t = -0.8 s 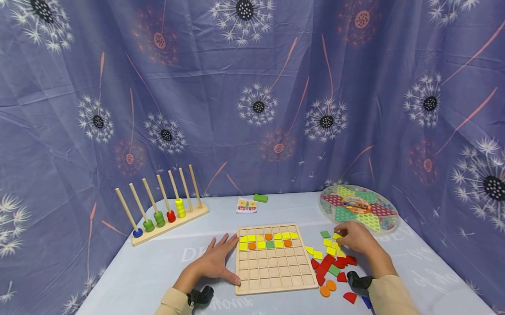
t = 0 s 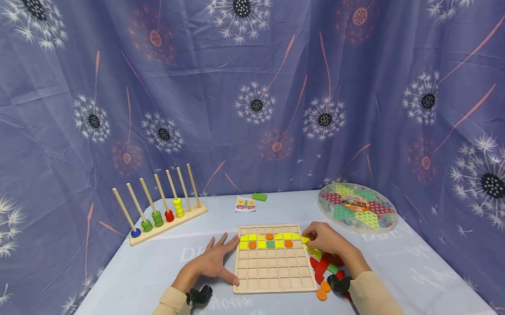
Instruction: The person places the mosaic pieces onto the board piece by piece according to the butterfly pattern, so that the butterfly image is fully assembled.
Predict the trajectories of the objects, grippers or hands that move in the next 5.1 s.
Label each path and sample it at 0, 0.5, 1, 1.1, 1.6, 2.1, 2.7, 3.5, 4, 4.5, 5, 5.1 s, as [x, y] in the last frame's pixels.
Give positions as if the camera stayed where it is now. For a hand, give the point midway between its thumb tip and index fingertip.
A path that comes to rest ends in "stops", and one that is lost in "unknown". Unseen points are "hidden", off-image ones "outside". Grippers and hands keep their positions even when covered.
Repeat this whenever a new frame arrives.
yellow quarter-circle tile: [310, 250] [310, 250] [310, 250] [310, 250] [310, 250] [310, 250] [310, 250] [310, 247] [310, 244] [287, 247] [257, 253] [253, 255]
right hand: [306, 243] [300, 246] [296, 245] [297, 243] [314, 242] [314, 253] [317, 253] [308, 252] [309, 249] [286, 250] [256, 257] [252, 258]

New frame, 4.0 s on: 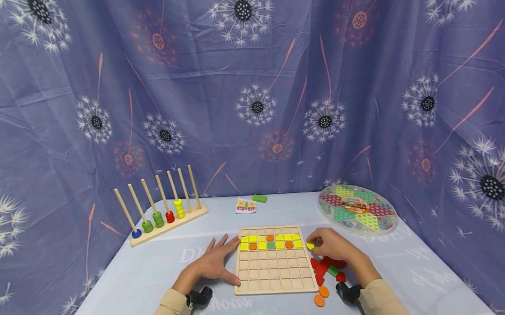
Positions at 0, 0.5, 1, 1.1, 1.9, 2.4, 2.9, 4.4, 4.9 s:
yellow quarter-circle tile: [310, 246] [287, 248] [257, 254] [253, 256] [245, 254] stops
yellow square tile: hidden hidden [320, 250] [320, 250] [320, 250] [320, 250] [320, 250] [295, 246] [275, 250]
right hand: [309, 251] [287, 251] [256, 258] [252, 259] [245, 257] [270, 245] [303, 241] [293, 250] [273, 254]

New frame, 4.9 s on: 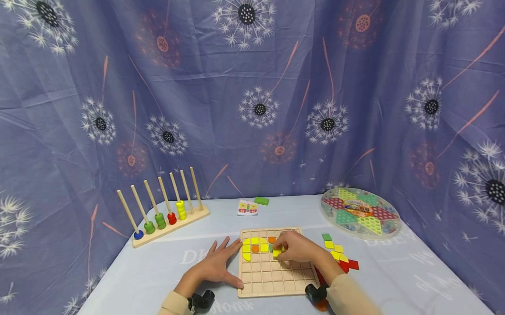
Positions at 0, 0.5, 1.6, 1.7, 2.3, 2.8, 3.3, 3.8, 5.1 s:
yellow square tile: [277, 253] [259, 255] [256, 257] stops
yellow square tile: [329, 245] [329, 245] [329, 245] [329, 245] [329, 244] [329, 244] [314, 243] [296, 247] [265, 257]
right hand: [275, 257] [257, 258] [278, 249] [284, 248] [321, 245] [329, 249] [314, 247] [296, 250] [263, 260]

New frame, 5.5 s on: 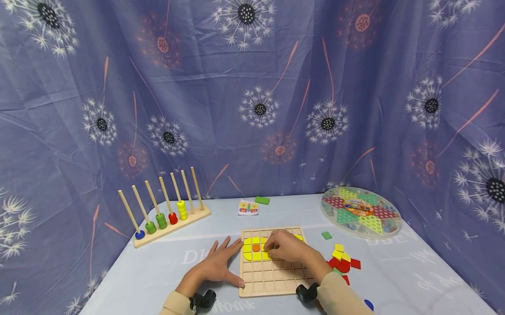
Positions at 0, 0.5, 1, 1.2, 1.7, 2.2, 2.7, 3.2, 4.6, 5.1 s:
green square tile: [327, 235] [326, 235] [326, 235] [326, 235] [328, 238] [324, 237] [306, 236] [290, 244] [275, 255] [275, 255]
right hand: [267, 254] [298, 234] [322, 232] [324, 238] [330, 241] [324, 240] [304, 238] [288, 247] [287, 248] [318, 246]

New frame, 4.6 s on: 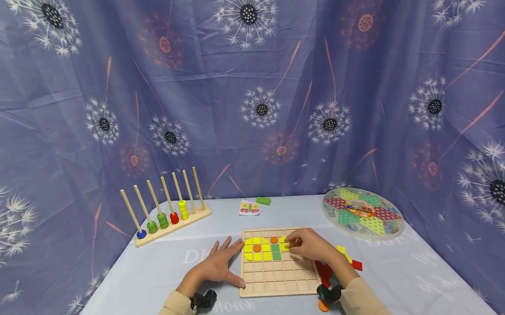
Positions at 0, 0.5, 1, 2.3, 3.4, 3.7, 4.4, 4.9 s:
yellow square tile: hidden hidden hidden [340, 250] [297, 248] [287, 251] [286, 255] [286, 255]
right hand: [288, 249] [319, 247] [340, 251] [340, 253] [297, 251] [286, 255] [292, 254] [321, 250]

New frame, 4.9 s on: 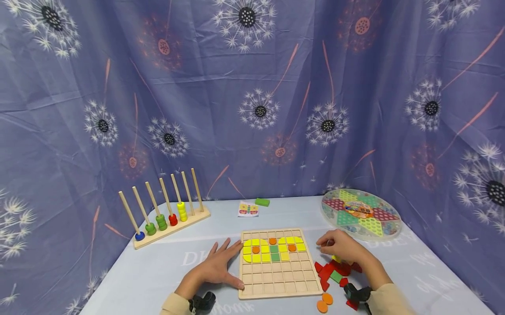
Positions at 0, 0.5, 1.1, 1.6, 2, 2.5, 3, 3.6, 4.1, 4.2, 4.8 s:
yellow square tile: [336, 258] [336, 257] [335, 254] [335, 253] [333, 251] [321, 250] [299, 251] [294, 256] stops
right hand: [320, 251] [332, 253] [334, 253] [335, 256] [333, 255] [320, 252] [299, 253] [293, 258] [315, 246] [320, 247] [348, 263]

